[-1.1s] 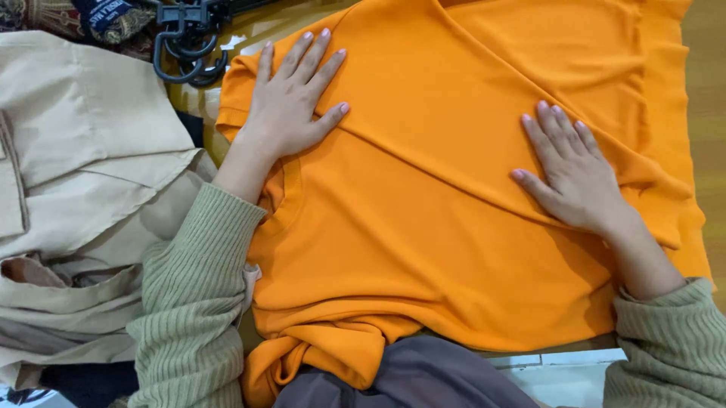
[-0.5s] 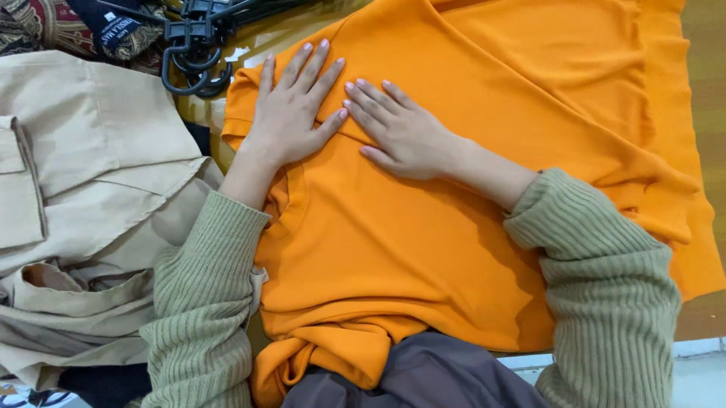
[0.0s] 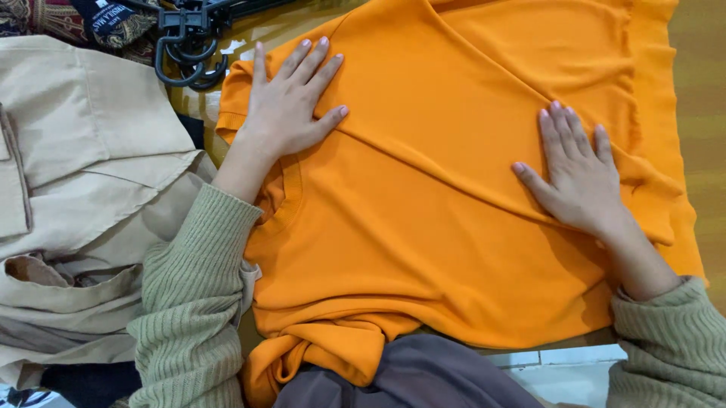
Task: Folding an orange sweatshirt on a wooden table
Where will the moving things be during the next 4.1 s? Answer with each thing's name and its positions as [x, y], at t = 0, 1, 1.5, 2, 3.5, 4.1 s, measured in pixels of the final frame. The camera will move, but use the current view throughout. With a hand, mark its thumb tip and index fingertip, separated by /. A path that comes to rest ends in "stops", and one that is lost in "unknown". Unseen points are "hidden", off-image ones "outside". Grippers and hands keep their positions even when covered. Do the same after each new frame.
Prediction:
bunch of black plastic hangers: [191, 25] [191, 25] [191, 25] [191, 25] [165, 38] [173, 23]
left hand: [347, 107]/[338, 53] [356, 94]/[350, 46] [369, 141]/[364, 82] [365, 142]/[362, 86] [187, 98]/[163, 67] [198, 54]/[177, 47]
right hand: [517, 164]/[539, 112] [548, 153]/[579, 108] [383, 147]/[382, 94] [495, 206]/[511, 138] [503, 215]/[511, 145] [504, 216]/[512, 145]

